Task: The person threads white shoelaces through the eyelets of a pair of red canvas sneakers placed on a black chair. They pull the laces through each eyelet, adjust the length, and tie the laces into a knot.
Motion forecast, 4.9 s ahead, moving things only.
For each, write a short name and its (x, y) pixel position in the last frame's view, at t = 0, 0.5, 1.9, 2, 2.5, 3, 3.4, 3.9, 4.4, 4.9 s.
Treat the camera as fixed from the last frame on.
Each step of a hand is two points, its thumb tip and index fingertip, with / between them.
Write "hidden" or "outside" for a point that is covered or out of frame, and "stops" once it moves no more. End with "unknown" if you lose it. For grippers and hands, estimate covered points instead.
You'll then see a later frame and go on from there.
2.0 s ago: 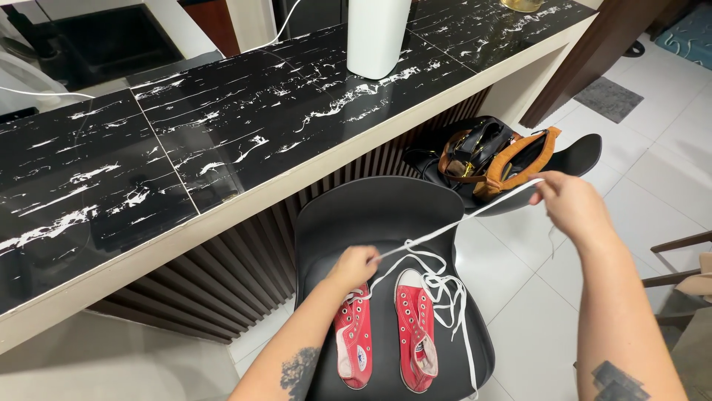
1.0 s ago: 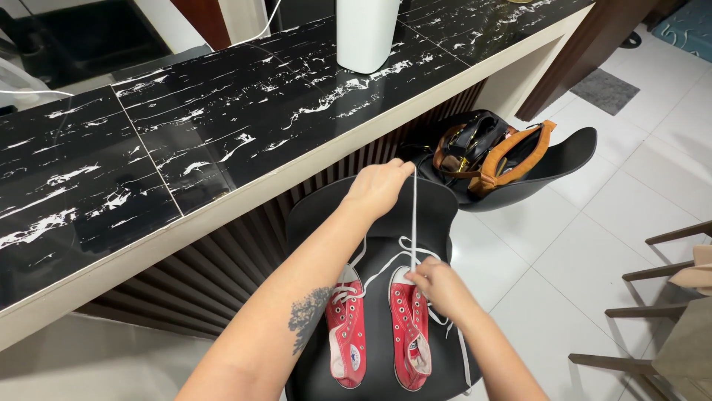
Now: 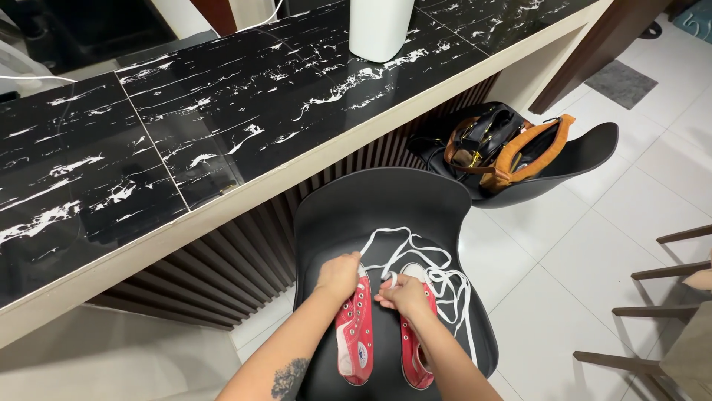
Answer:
white shoelace: (389, 232) (384, 238) (378, 258) (383, 264) (381, 274) (350, 289) (350, 288) (348, 287) (377, 244) (367, 273)
left hand: (354, 272)/(356, 266) (349, 296)/(352, 298) (336, 297)/(334, 298) (326, 288)/(323, 290) (312, 275)/(311, 278) (318, 282)/(313, 287) (332, 282)/(328, 286) (335, 282)/(329, 285) (333, 276)/(330, 278) (353, 235)/(348, 238)
right hand: (382, 291)/(384, 288) (371, 293)/(373, 290) (409, 256)/(408, 253) (421, 247)/(421, 242) (427, 242)/(421, 235) (368, 288)/(371, 286) (363, 288)/(369, 287) (352, 276)/(354, 267) (414, 162)/(413, 148) (392, 257)/(392, 252)

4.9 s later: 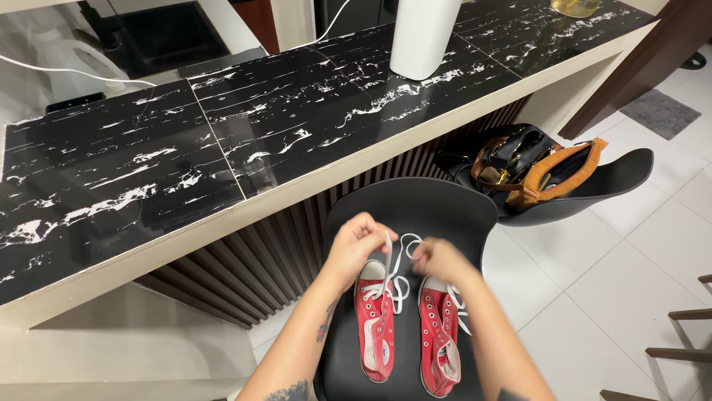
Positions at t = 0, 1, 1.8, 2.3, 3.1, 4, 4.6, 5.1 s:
white shoelace: (393, 273) (392, 267) (372, 298) (390, 275) (398, 295) (427, 249) (467, 223) (425, 280)
left hand: (384, 232)/(379, 235) (372, 303)/(373, 298) (302, 326)/(304, 322) (373, 307)/(366, 298) (362, 298)/(361, 301) (443, 195)/(458, 189) (513, 162)/(517, 148) (394, 277)/(393, 270)
right hand: (416, 262)/(417, 257) (386, 302)/(391, 305) (388, 301)/(394, 306) (388, 289)/(393, 295) (397, 312)/(396, 302) (472, 213)/(461, 211) (461, 267)/(452, 261) (523, 247)/(519, 248)

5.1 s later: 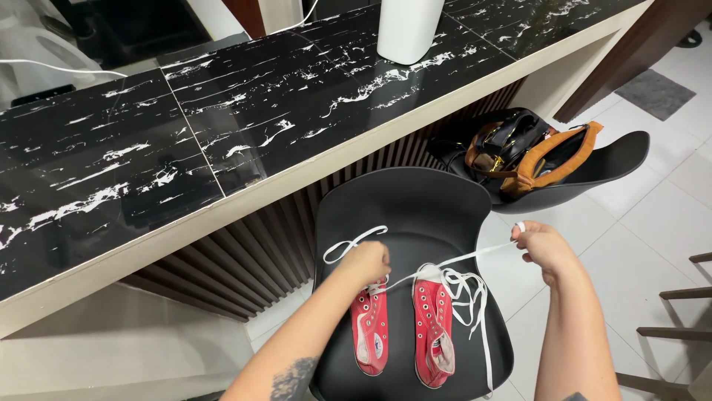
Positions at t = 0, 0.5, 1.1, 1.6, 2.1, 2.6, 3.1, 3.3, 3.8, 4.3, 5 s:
white shoelace: (417, 274) (403, 284) (386, 290) (370, 283) (410, 261) (409, 255) (385, 277) (387, 276) (391, 275) (377, 282) (418, 244)
left hand: (386, 271)/(385, 264) (361, 270)/(359, 261) (340, 227)/(342, 218) (431, 212)/(437, 189) (373, 279)/(376, 276) (397, 299)/(397, 289) (318, 210)/(319, 204) (335, 193)/(334, 173) (322, 193)/(318, 171) (195, 356)/(183, 349) (376, 279)/(372, 274)
right hand: (517, 238)/(513, 239) (526, 243)/(529, 241) (497, 235)/(494, 226) (375, 257)/(373, 263) (464, 223)/(452, 228) (463, 209)/(451, 214) (488, 209)/(477, 215) (493, 208)/(480, 216) (499, 213)/(486, 219) (489, 199)/(476, 209) (491, 184)/(477, 195)

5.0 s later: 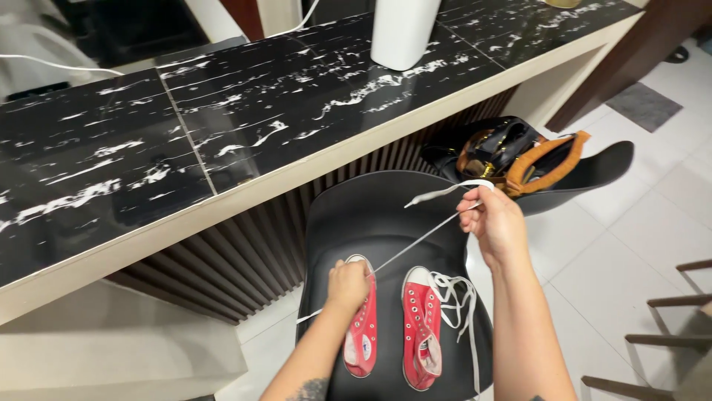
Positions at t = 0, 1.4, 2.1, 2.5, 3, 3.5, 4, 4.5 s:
white shoelace: (412, 245) (393, 240) (421, 209) (412, 226) (389, 255) (387, 261) (386, 262) (376, 290)
left hand: (370, 280)/(366, 275) (418, 180)/(414, 181) (393, 170)/(393, 174) (416, 177)/(421, 165) (354, 291)/(356, 293) (367, 303)/(367, 299) (354, 307)/(354, 308) (296, 335)/(292, 333)
right hand: (484, 187)/(471, 197) (438, 186)/(438, 185) (437, 270)/(431, 276) (398, 293)/(396, 288) (380, 296)/(382, 296) (381, 294)/(384, 294) (405, 272)/(406, 272) (438, 261)/(433, 255)

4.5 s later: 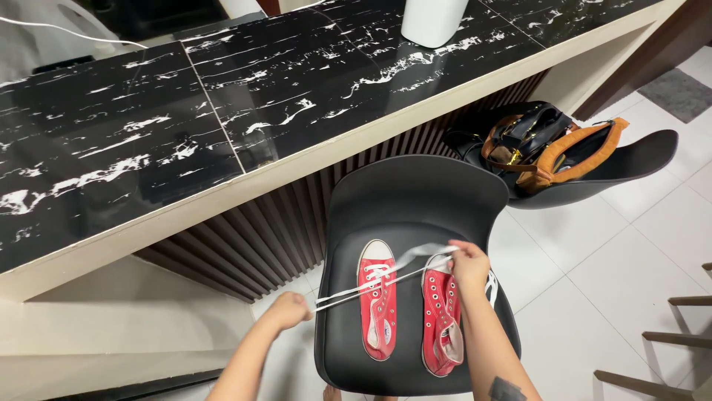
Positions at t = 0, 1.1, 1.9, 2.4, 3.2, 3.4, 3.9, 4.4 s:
white shoelace: (389, 276) (384, 277) (373, 284) (363, 290) (363, 288) (365, 284) (385, 260) (377, 265)
left hand: (308, 317)/(304, 315) (377, 291)/(375, 288) (352, 301)/(352, 293) (332, 311)/(337, 312) (351, 294)/(347, 290) (356, 280)/(345, 288) (371, 224)/(365, 216) (381, 280)/(364, 277)
right hand: (454, 250)/(449, 244) (403, 268)/(395, 265) (404, 274)/(395, 269) (400, 277)/(397, 273) (383, 268)/(382, 267) (372, 280)/(370, 272) (407, 222)/(402, 233) (398, 260)/(403, 266)

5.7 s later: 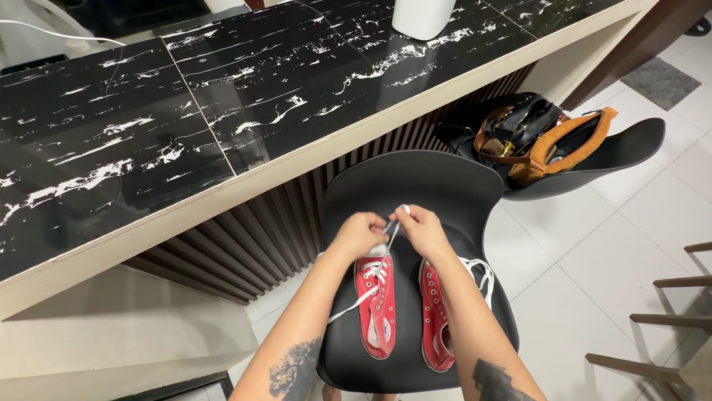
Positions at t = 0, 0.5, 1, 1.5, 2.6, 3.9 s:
white shoelace: (385, 251) (404, 214) (352, 263) (321, 263) (384, 243) (363, 251)
left hand: (385, 240)/(384, 226) (381, 254)/(379, 255) (328, 216)/(319, 232) (263, 251)/(246, 235) (319, 264)/(319, 263) (341, 262)/(341, 268)
right hand: (398, 210)/(392, 219) (426, 167)/(415, 176) (387, 249)/(379, 245) (357, 248)/(363, 248) (406, 185)/(400, 184) (376, 259)/(375, 261)

